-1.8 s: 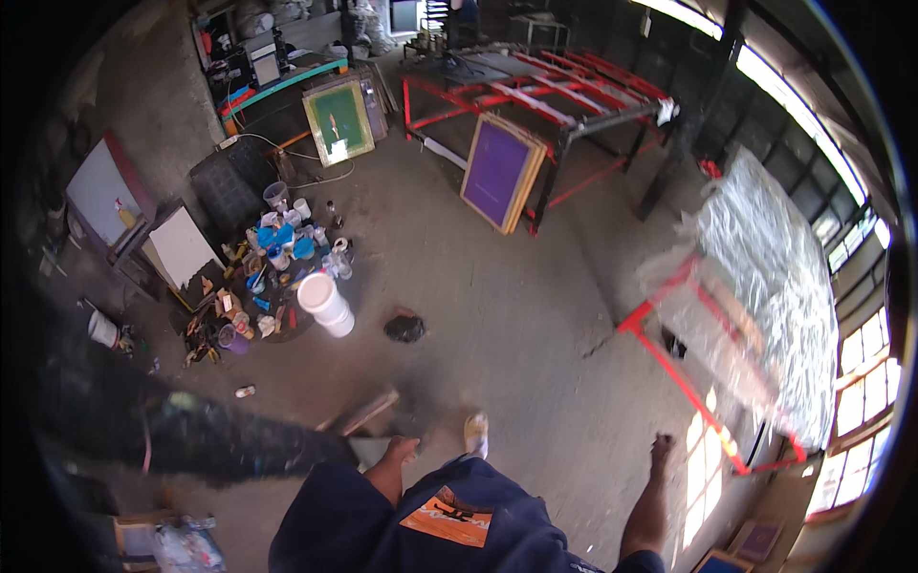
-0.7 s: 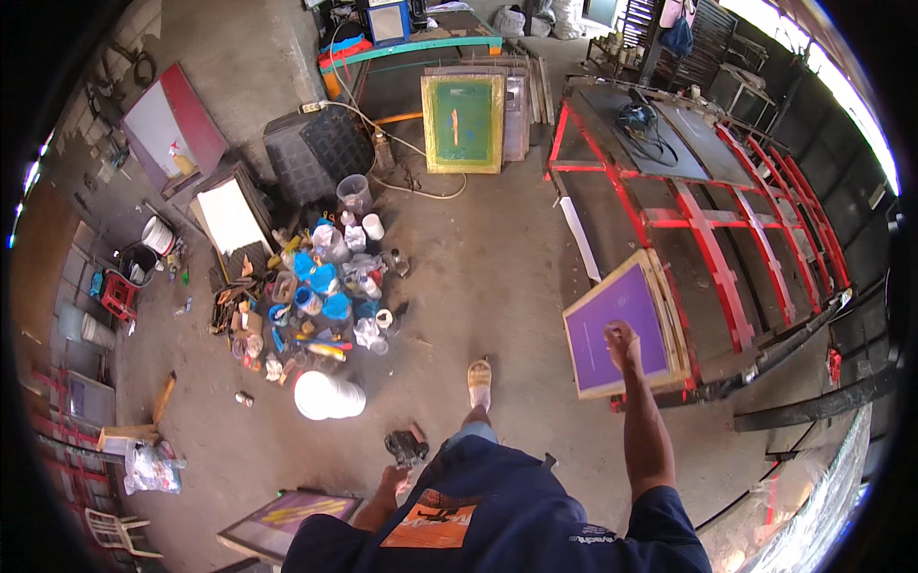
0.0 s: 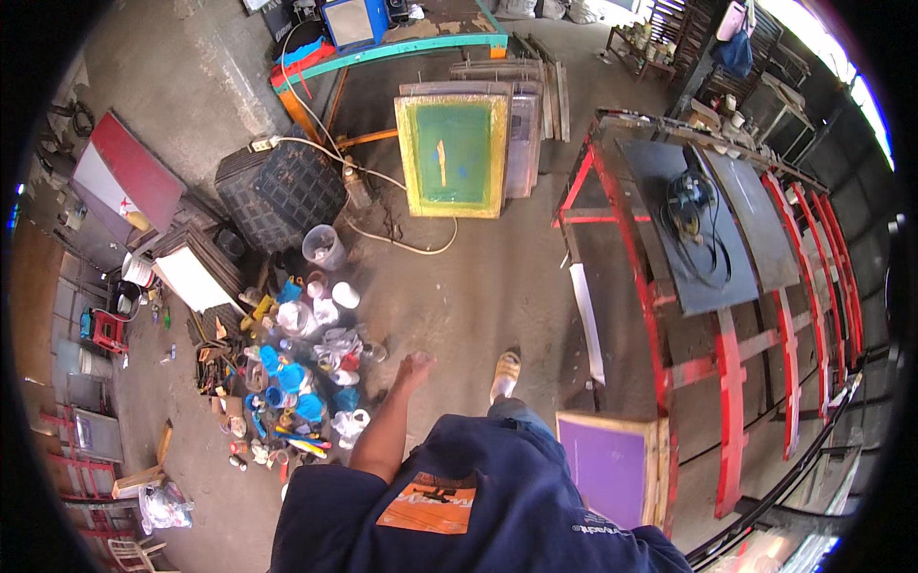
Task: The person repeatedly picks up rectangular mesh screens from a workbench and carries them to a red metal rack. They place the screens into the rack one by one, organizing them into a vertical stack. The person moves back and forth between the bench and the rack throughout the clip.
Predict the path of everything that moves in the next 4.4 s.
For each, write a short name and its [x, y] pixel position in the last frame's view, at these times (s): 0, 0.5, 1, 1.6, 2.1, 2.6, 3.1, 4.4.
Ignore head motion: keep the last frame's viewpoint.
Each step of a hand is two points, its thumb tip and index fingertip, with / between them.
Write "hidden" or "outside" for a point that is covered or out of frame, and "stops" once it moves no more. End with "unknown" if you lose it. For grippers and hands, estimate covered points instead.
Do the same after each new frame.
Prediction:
green mesh screen with yellow border: [452, 155] [452, 155] [452, 155] [459, 154] [452, 193] [449, 235] [491, 301] outside
gray mesh screen with two purple patches: [519, 143] [519, 143] [519, 143] [519, 143] [460, 158] [460, 170] [445, 172] [393, 528]
left hand: [433, 362]/[425, 365] [401, 302]/[401, 304] [441, 127]/[433, 130] [457, 114]/[455, 105] [457, 160]/[450, 155] [462, 186]/[445, 186] [494, 248]/[501, 270] outside
right hand: [564, 488]/[560, 495] [569, 206]/[566, 218] [577, 292]/[576, 294] [530, 91]/[531, 95] [464, 96]/[465, 86] [462, 113]/[465, 106] [453, 143]/[452, 135] [395, 564]/[372, 555]

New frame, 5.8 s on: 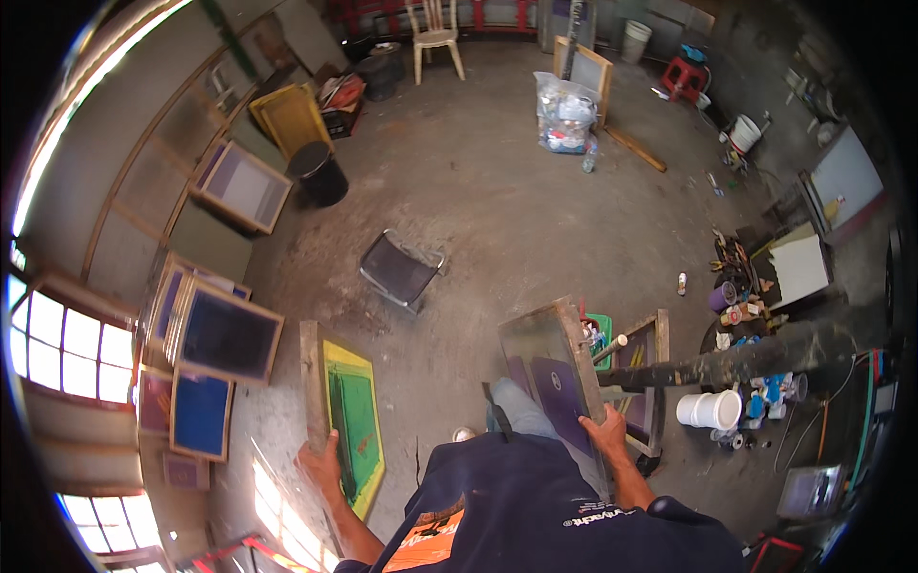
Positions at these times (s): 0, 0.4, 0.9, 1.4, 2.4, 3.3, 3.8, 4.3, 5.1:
green mesh screen with yellow border: [349, 427] [350, 213] [408, 108] [433, 59] [484, 8] [521, 1] outside outside [576, 13]
gray mesh screen with two purple patches: [552, 390] [541, 254] [540, 149] [527, 84] [537, 11] [565, 12] [570, 14] stops
left hand: [336, 436]/[320, 444] [329, 220]/[312, 229] [387, 103]/[375, 112] [424, 56]/[411, 61] [479, 5]/[471, 7] outside outside outside [576, 12]/[572, 13]
right hand: [580, 421]/[595, 410] [561, 282]/[576, 278] [547, 151]/[561, 154] [533, 79]/[542, 82] [541, 9]/[547, 13] [572, 7]/[575, 9] [575, 9]/[574, 11] [572, 6]/[572, 6] [632, 54]/[635, 56]

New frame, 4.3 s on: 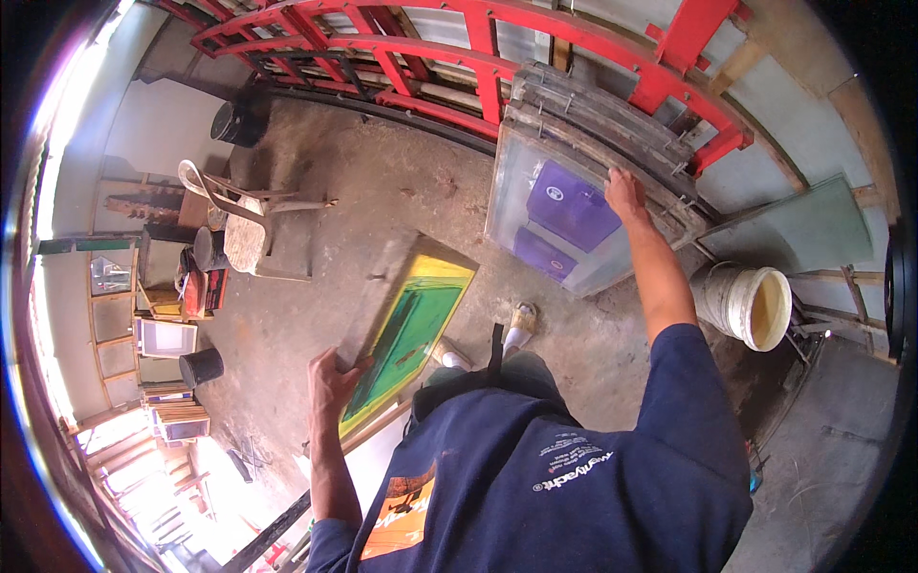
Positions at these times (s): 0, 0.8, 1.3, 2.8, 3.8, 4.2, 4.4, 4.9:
green mesh screen with yellow border: [402, 332] [508, 302] [545, 270] hidden hidden hidden hidden hidden
gray mesh screen with two purple patches: [559, 215] [579, 217] [579, 217] hidden hidden hidden hidden hidden
left hand: [367, 363]/[347, 364] [508, 322]/[504, 302] [558, 267]/[563, 250] [297, 408]/[310, 411] [253, 494]/[261, 495] [278, 491]/[288, 492] [296, 496]/[299, 493] [267, 550]/[274, 550]
right hand: [600, 186]/[609, 176] [608, 427]/[612, 428] [598, 451]/[602, 451] [236, 301]/[239, 294] [226, 385]/[228, 381] [227, 433]/[226, 430] [225, 489]/[226, 488] [231, 472]/[231, 470]

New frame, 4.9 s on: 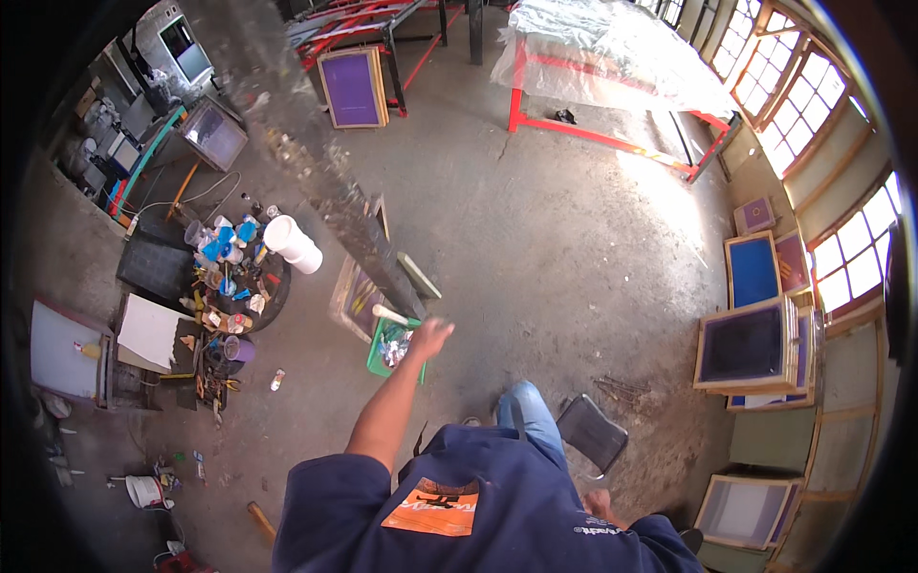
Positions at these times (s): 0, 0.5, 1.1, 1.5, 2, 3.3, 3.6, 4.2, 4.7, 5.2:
left hand: [442, 331]/[432, 325] [445, 243]/[444, 255] [379, 160]/[378, 167] [350, 173]/[355, 178] [311, 169]/[314, 172] [199, 126]/[197, 133] [197, 121]/[195, 127] [203, 124]/[202, 127] [210, 124]/[209, 127] [219, 107]/[220, 110]
right hand: [584, 489]/[582, 494] [577, 220]/[577, 221] [397, 18]/[399, 12] [338, 24]/[335, 22] [351, 100]/[352, 101] [231, 96]/[233, 97] [215, 102]/[216, 103] [198, 117]/[194, 118] [206, 120]/[206, 120] [203, 125]/[199, 127]

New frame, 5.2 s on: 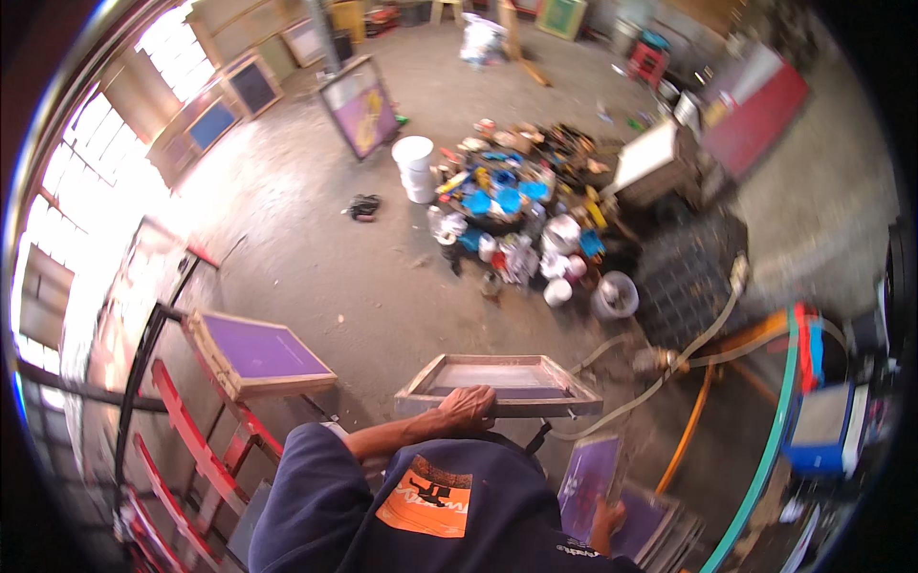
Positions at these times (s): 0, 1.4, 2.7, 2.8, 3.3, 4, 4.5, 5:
pale mesh screen with dark purple panel: [498, 384] [272, 268] [245, 120] [249, 109] [289, 47] [373, 24] [404, 16] [448, 2]
purple mesh screen with red print: [591, 490] [337, 172] [304, 86] [307, 84] [342, 55] [399, 25] [438, 5] outside
left hand: [489, 418]/[485, 400] [254, 246]/[249, 267] [237, 101]/[230, 111] [243, 91]/[236, 99] [285, 34]/[279, 39] [368, 7]/[362, 10] [401, 1]/[396, 3] outside
right hand: [597, 498]/[612, 502] [340, 165]/[352, 155] [303, 87]/[312, 86] [307, 84]/[315, 84] [340, 58]/[345, 61] [394, 29]/[397, 31] [439, 6]/[443, 8] outside

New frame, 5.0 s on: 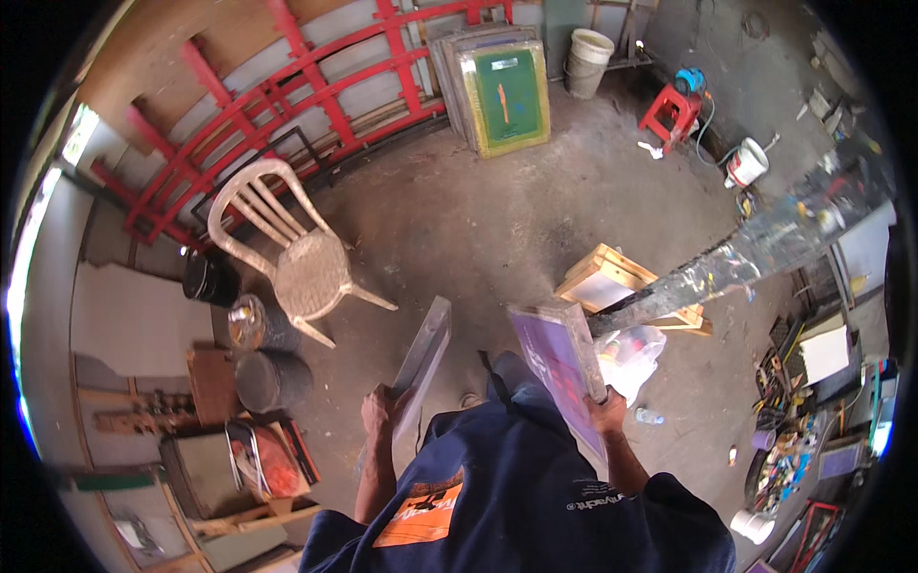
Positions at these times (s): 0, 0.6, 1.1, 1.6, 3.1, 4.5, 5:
pale mesh screen with dark purple panel: [419, 370] [462, 145] [517, 93] [531, 86] hidden hidden hidden
purple mesh screen with red print: [562, 375] [557, 217] [578, 142] [587, 104] [503, 101] [533, 94] hidden
wooden-framed white mesh screens: [620, 291] [620, 291] [620, 291] [620, 291] [620, 291] [638, 272] [599, 262]
left hand: [413, 391]/[391, 395] [461, 149]/[442, 153] [519, 94]/[506, 97] [538, 84]/[525, 86] [625, 156]/[632, 167] [670, 246]/[659, 263] [619, 237]/[626, 265]
right hand: [585, 397]/[599, 396] [566, 253]/[582, 262] [588, 172]/[595, 181] [610, 125]/[618, 127] [502, 67]/[497, 64] [555, 122]/[546, 122] [476, 154]/[471, 154]

